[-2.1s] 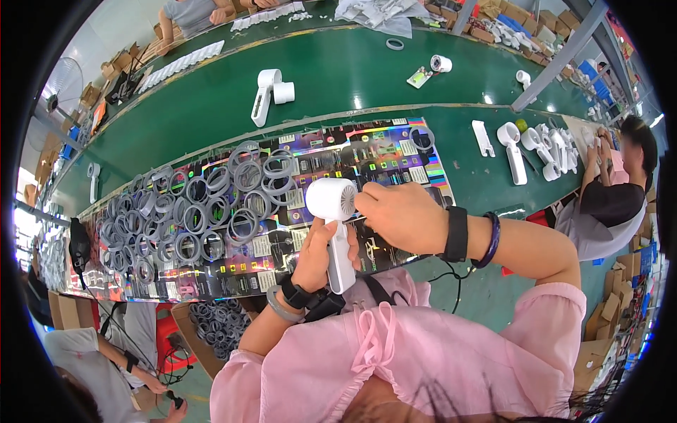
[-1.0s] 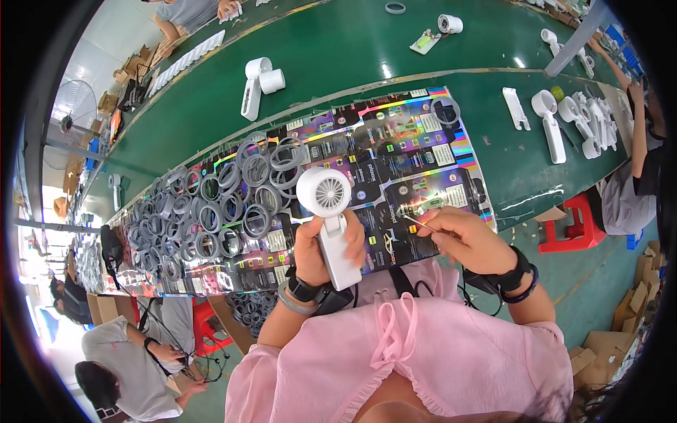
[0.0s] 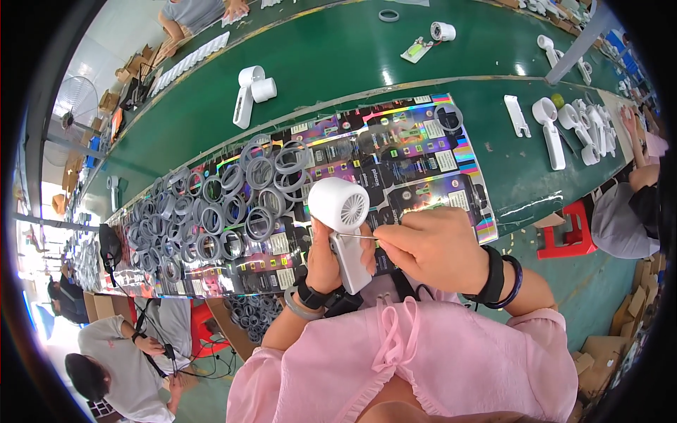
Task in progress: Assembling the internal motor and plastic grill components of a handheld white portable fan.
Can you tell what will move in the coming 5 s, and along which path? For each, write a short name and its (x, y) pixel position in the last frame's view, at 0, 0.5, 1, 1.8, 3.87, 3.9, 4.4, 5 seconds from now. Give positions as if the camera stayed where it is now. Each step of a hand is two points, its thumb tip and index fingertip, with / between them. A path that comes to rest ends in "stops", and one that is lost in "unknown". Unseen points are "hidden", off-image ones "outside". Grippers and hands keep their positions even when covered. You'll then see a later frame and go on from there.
white fan head with grille: (338, 204) (335, 204) (338, 210) (340, 208) (353, 184) (354, 185) (347, 182) (387, 183)
white handle half with green battery: (348, 262) (347, 260) (347, 268) (349, 269) (361, 250) (362, 250) (359, 242) (370, 232)
white and grey handle cover: (355, 263) (354, 262) (355, 270) (356, 271) (369, 248) (370, 249) (365, 245) (381, 232)
small screwdriver: (362, 237) (361, 243) (360, 250) (359, 246) hidden hidden (428, 176) (455, 134)
left hand: (310, 216)/(363, 213) (312, 223)/(357, 209) (310, 229)/(360, 219) (316, 227)/(361, 229) (337, 198)/(375, 218) (336, 199)/(375, 220) (354, 207)/(362, 204) (395, 238)/(373, 191)
right hand: (390, 245)/(387, 241) (383, 255)/(398, 251) (401, 266)/(397, 254) (396, 257)/(390, 246) (387, 223)/(387, 214) (385, 223)/(386, 214) (445, 185)/(441, 172) (386, 229)/(372, 202)

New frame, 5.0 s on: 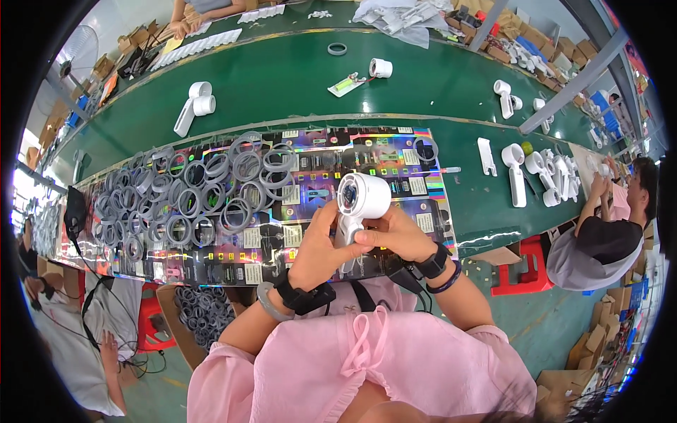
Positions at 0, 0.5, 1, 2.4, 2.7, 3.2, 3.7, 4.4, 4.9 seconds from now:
white fan head with grille: (364, 196) (365, 198) (365, 193) (372, 193) (360, 183) (343, 200) (327, 216) (329, 220) (346, 213)
white handle half with green battery: (343, 238) (346, 246) (343, 247) (344, 252) (342, 248) (342, 232) (293, 222) (297, 236) (307, 234)
white and grey handle cover: (352, 239) (355, 247) (353, 247) (355, 251) (352, 248) (371, 238) (379, 232) (390, 222) (390, 222)
left hand: (365, 246)/(350, 201) (363, 256)/(350, 224) (365, 251)/(351, 218) (345, 214)/(354, 218) (337, 208)/(340, 204) (329, 200)/(330, 198) (277, 189)/(311, 199) (280, 201)/(316, 207) (294, 215)/(316, 209)
right hand: (359, 234)/(348, 211) (362, 243)/(353, 216) (362, 239)/(354, 214) (370, 235)/(357, 222) (370, 227)/(359, 218) (379, 201)/(370, 207) (381, 202)/(373, 201) (334, 242)/(325, 201) (361, 228)/(350, 198)

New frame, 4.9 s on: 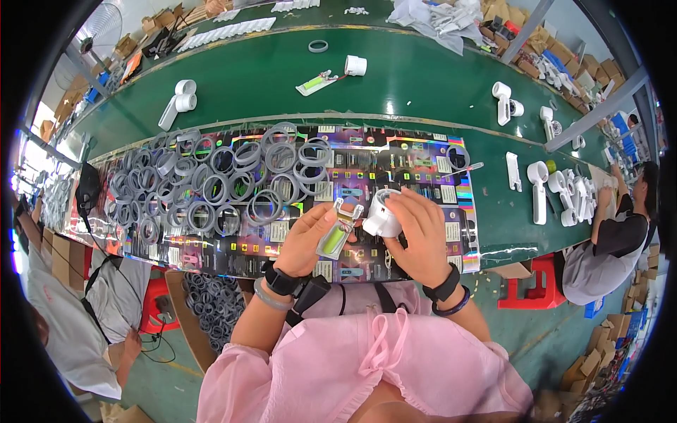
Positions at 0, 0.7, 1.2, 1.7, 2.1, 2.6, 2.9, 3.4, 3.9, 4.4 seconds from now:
white handle half with green battery: (338, 232) (354, 245) (346, 227) (360, 218) (375, 234) (314, 214) (335, 176) (325, 19) stops
left hand: (330, 211)/(350, 207) (351, 211)/(374, 213) (328, 196)/(353, 187) (348, 208)/(363, 187) (371, 223)/(379, 206) (291, 162)/(336, 194) (263, 173)/(300, 193) (255, 216)/(268, 220) (249, 211)/(260, 217) (248, 213)/(259, 212)
right hand: (395, 230)/(390, 200) (362, 232)/(373, 228) (351, 256)/(369, 249) (352, 255)/(364, 247) (370, 254)/(384, 246) (339, 191)/(344, 183) (343, 146)/(338, 146) (351, 35)/(358, 38) (432, 181)/(421, 154) (397, 224)/(400, 195)

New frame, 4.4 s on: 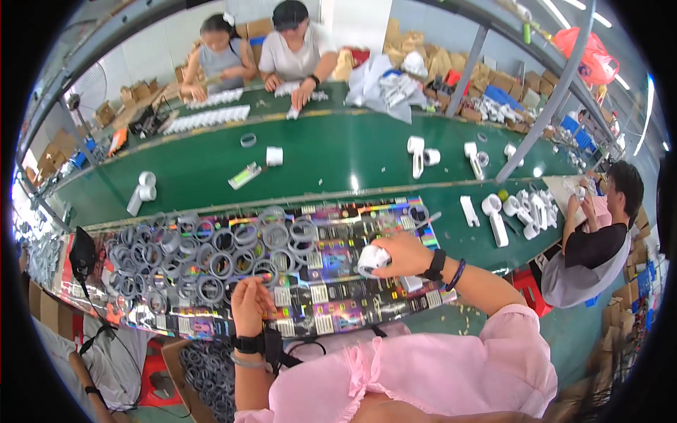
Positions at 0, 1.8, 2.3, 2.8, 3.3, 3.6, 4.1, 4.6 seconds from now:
white handheld fan with motor: (143, 191) (143, 191) (143, 191) (138, 178) (167, 155) (157, 142) (154, 123) (186, 199)
white motor wired to battery holder: (257, 168) (257, 168) (257, 168) (257, 168) (257, 168) (257, 168) (225, 183) (308, 190)
grey plastic ring: (248, 140) (248, 140) (248, 140) (248, 140) hidden hidden hidden (296, 194)
left hand: (251, 282)/(260, 281) (110, 215)/(111, 218) (137, 202)/(116, 197) (143, 204)/(128, 199) (169, 186)/(155, 179) (161, 171)/(155, 172) (155, 166)/(164, 164) (181, 244)/(197, 230)

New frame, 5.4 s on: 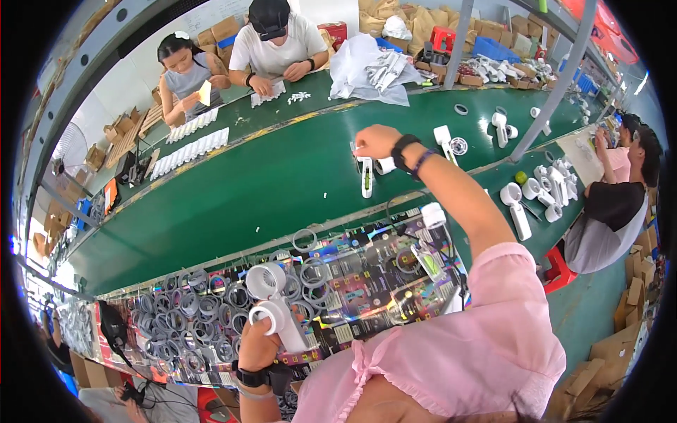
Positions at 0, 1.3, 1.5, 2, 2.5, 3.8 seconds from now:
small screwdriver: (354, 154) hidden hidden (507, 262) hidden hidden
white handheld fan with motor: (274, 309) (314, 322) (311, 329) (310, 317) (315, 312) (351, 297)
left hand: (268, 321)/(277, 300) (299, 330)/(312, 308) (296, 336)/(310, 316) (292, 322)/(309, 305) (295, 317)/(312, 302) (339, 275)/(357, 270)
right hand: (355, 155)/(361, 149) (513, 22)/(494, 7) (522, 175)/(501, 150) (503, 242)/(502, 233) (503, 240)/(515, 215) (368, 274)/(360, 248)

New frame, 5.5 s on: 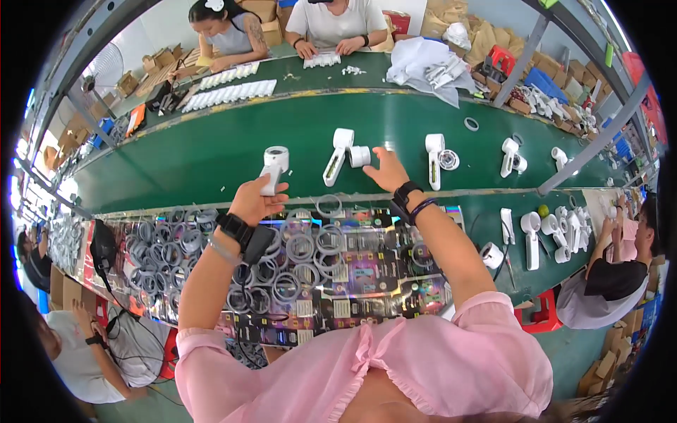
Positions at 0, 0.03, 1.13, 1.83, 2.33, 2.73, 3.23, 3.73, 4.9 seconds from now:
white handheld fan with motor: (273, 169) (267, 168) (240, 174) stops
white handheld fan with motor: (340, 154) (340, 154) (317, 214) (352, 256) (358, 268) (359, 262) (361, 266) (353, 249) (264, 164)
white handheld fan with motor: (436, 160) (436, 160) (436, 160) (436, 160) (436, 160) (436, 160) (436, 160) (436, 160) (366, 158)
left hand: (265, 177)/(276, 180) (261, 173)/(271, 176) (298, 215)/(318, 202) (341, 246)/(362, 249) (348, 250)/(373, 269) (376, 276)/(370, 262) (376, 278)/(376, 269) (369, 254)/(367, 251) (327, 164)/(320, 155)
right hand: (362, 168)/(372, 150) (359, 168)/(372, 147) (363, 220)/(354, 185) (365, 222)/(337, 214) (356, 212)/(345, 228) (352, 208)/(348, 223) (356, 226)/(352, 231) (344, 192)/(351, 219) (379, 166)/(383, 154)

